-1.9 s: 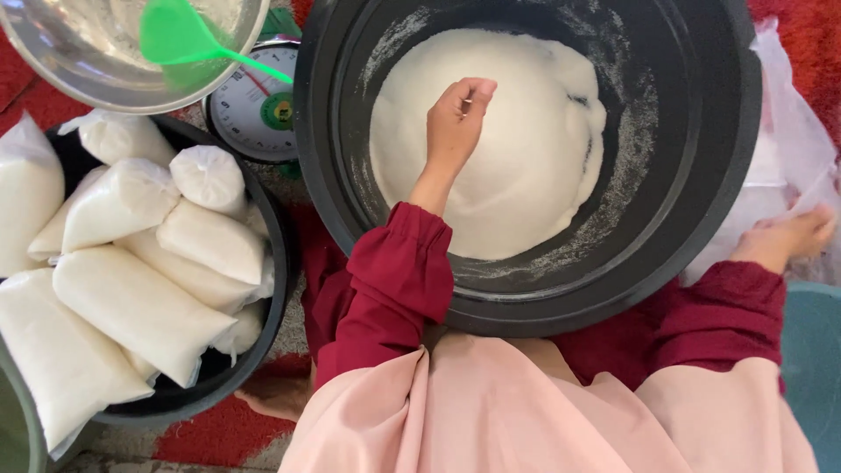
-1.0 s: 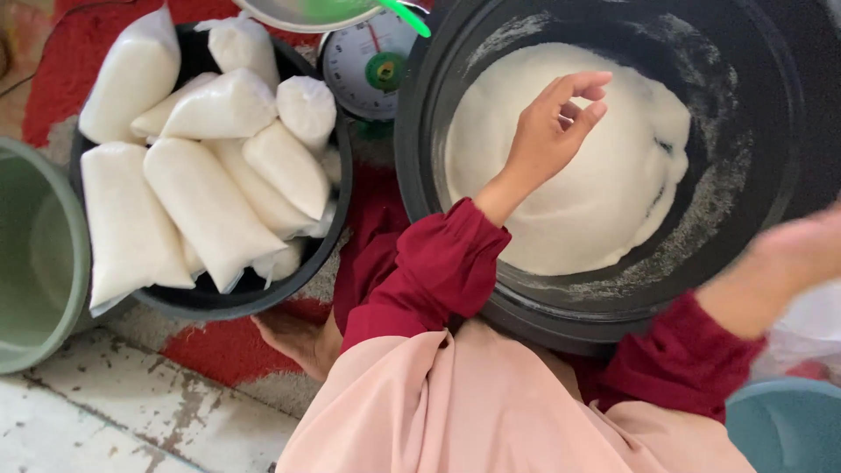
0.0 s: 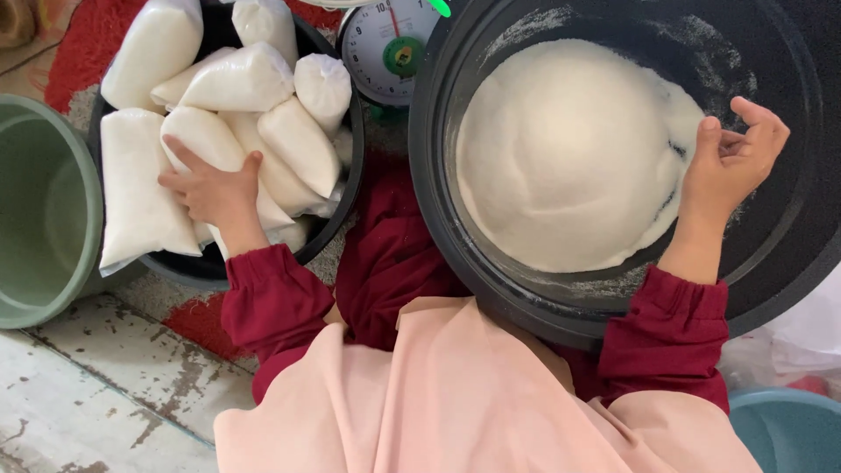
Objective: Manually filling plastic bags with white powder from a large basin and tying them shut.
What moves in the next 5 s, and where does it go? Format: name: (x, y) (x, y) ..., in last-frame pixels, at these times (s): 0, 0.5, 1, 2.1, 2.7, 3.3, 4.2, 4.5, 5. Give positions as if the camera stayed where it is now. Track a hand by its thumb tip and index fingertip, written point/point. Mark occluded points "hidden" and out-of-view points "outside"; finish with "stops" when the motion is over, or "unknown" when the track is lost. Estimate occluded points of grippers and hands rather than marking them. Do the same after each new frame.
clear plastic bag of white powder: (221, 168) (229, 194) (386, 137) (668, 105) (640, 140) (658, 147) (649, 151) (656, 145) (657, 144)
left hand: (255, 154)/(164, 139) (250, 180)/(168, 174) (419, 202)/(326, 132) (661, 158)/(633, 63) (632, 158)/(643, 134) (653, 121)/(650, 128) (645, 152)/(658, 139) (649, 147)/(656, 138) (651, 147)/(659, 138)
right hand: (706, 110)/(732, 103) (693, 121)/(710, 101) (535, 175)/(527, 147) (630, 162)/(700, 85) (603, 178)/(647, 113) (669, 164)/(682, 114) (675, 127)/(673, 128) (674, 131)/(681, 121) (660, 141)/(683, 120)

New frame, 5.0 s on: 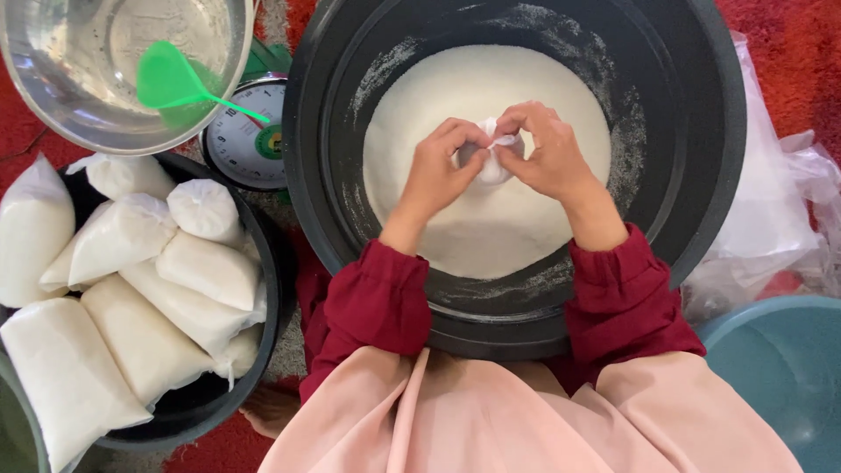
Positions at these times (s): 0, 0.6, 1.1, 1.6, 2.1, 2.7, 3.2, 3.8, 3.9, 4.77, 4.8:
clear plastic bag of white powder: (491, 151) (491, 154) (495, 155) (495, 156) (496, 155) (493, 156) (499, 158) (505, 163) (506, 162) (504, 172) (504, 170)
left hand: (488, 156)/(488, 147) (493, 150)/(483, 148) (487, 154)/(485, 154) (492, 155)/(489, 150) (490, 153)/(489, 148) (490, 158)/(487, 154) (489, 163)/(495, 147) (488, 144)/(491, 145) (486, 146)/(489, 145) (490, 143)/(505, 136) (490, 144)/(505, 137)
right hand: (496, 145)/(501, 124) (501, 140)/(514, 125) (503, 143)/(515, 128) (503, 140)/(498, 141) (505, 139)/(501, 128) (506, 137)/(500, 133) (515, 151)/(518, 135) (521, 159)/(530, 156) (522, 161)/(532, 155) (523, 176)/(521, 146) (518, 177)/(519, 147)

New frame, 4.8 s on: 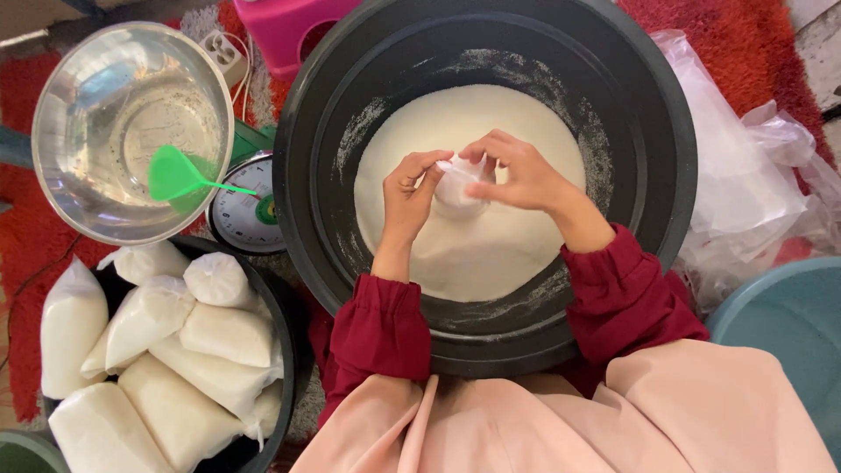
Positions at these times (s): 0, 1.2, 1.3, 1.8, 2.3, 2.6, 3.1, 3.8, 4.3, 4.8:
clear plastic bag of white powder: (459, 184) (457, 186) (460, 184) (462, 183) (467, 176) (475, 170) (472, 178) (459, 177) stops
left hand: (441, 164)/(452, 155) (430, 162)/(435, 163) (407, 162)/(418, 165) (450, 168)/(452, 165) (460, 184)/(462, 177) (472, 203)/(471, 199) (456, 173)/(461, 159) (433, 164)/(435, 149) (419, 160)/(420, 148) (420, 161)/(420, 149)
right hand: (473, 187)/(467, 162) (477, 169)/(482, 164) (480, 163)/(485, 160) (480, 163)/(490, 165) (479, 154)/(486, 137) (495, 123)/(495, 133) (487, 132)/(487, 138) (453, 194)/(465, 160) (480, 164)/(486, 160) (469, 194)/(471, 162)

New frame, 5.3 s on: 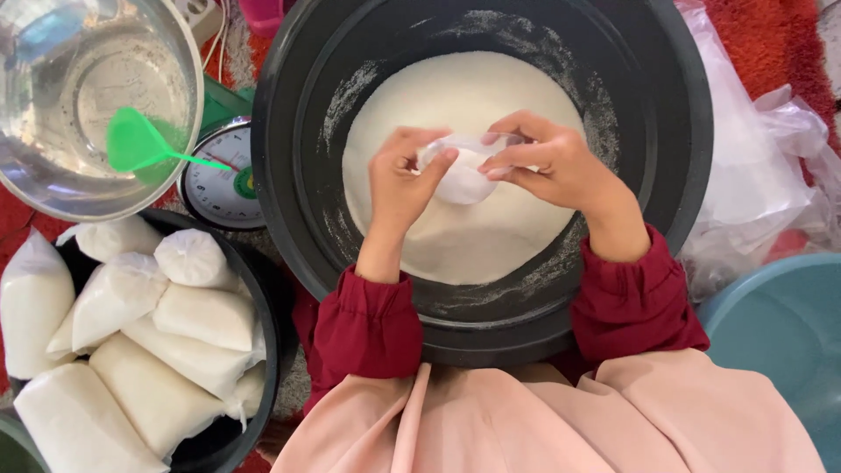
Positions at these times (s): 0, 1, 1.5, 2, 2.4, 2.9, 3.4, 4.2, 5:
clear plastic bag of white powder: (464, 171) (472, 164) (433, 148) (438, 131) (493, 111) (517, 105) (539, 101) (547, 104) (549, 104)
left hand: (454, 151)/(437, 127) (486, 164)/(488, 140) (338, 136)/(371, 141) (325, 149)/(349, 153) (395, 152)/(396, 143) (403, 162)/(437, 137) (421, 152)/(457, 134) (425, 149)/(465, 133) (438, 146)/(469, 130)
right hand: (488, 172)/(483, 171) (489, 158)/(479, 160) (510, 123)/(521, 121) (533, 88)/(501, 104) (582, 110)/(530, 77) (574, 97)/(554, 70) (583, 104)/(575, 67) (582, 113)/(581, 67) (588, 106)/(578, 68)

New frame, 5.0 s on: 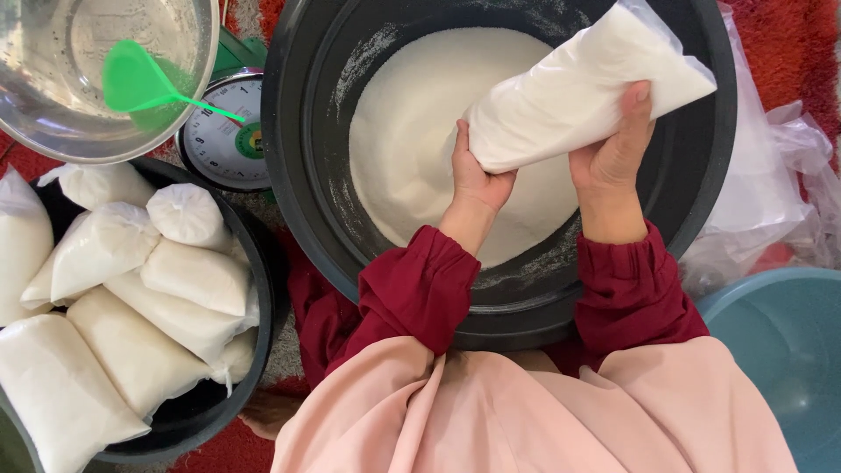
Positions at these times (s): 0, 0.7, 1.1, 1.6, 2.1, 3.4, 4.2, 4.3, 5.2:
clear plastic bag of white powder: (585, 92) (584, 96) (585, 98) (583, 105) (579, 111) (575, 120) (569, 121) (569, 121) (563, 117)
right hand: (639, 95)/(626, 55) (638, 97)/(627, 56) (639, 98)/(630, 56) (635, 98)/(630, 57) (631, 93)/(627, 61) (631, 93)/(619, 72) (620, 99)/(627, 76) (618, 97)/(626, 75) (612, 92)/(644, 46)

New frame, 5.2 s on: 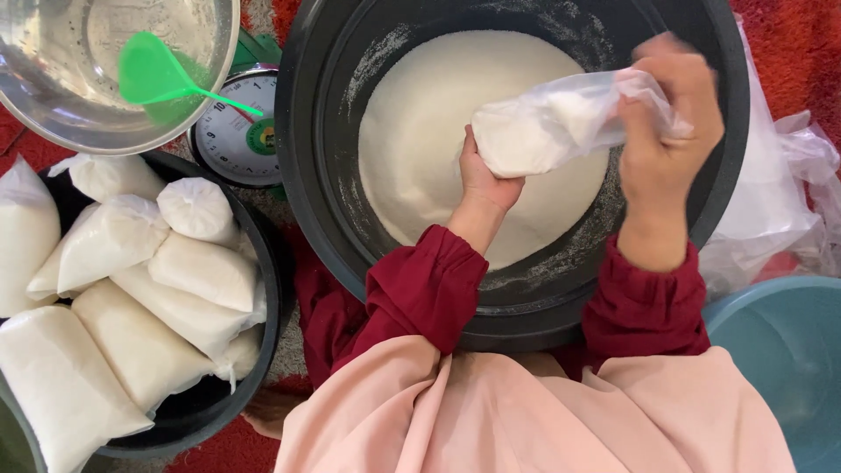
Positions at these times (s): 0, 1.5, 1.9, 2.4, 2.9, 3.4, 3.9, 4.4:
clear plastic bag of white powder: (572, 121) (570, 124) (565, 123) (570, 121) (573, 119) (571, 116) (567, 119) (606, 97)
left hand: (467, 130)/(496, 116) (472, 131)/(499, 119) (473, 131)/(505, 116) (469, 131)/(498, 120) (468, 132)/(500, 124) (461, 133)/(502, 124) (465, 147)/(535, 138) (507, 122)/(542, 176)
right hand: (624, 97)/(658, 52) (607, 77)/(622, 52) (603, 66)/(621, 54) (616, 57)/(640, 44) (622, 59)/(637, 53) (616, 56)/(642, 45) (615, 64)/(634, 51) (672, 21)/(678, 28)

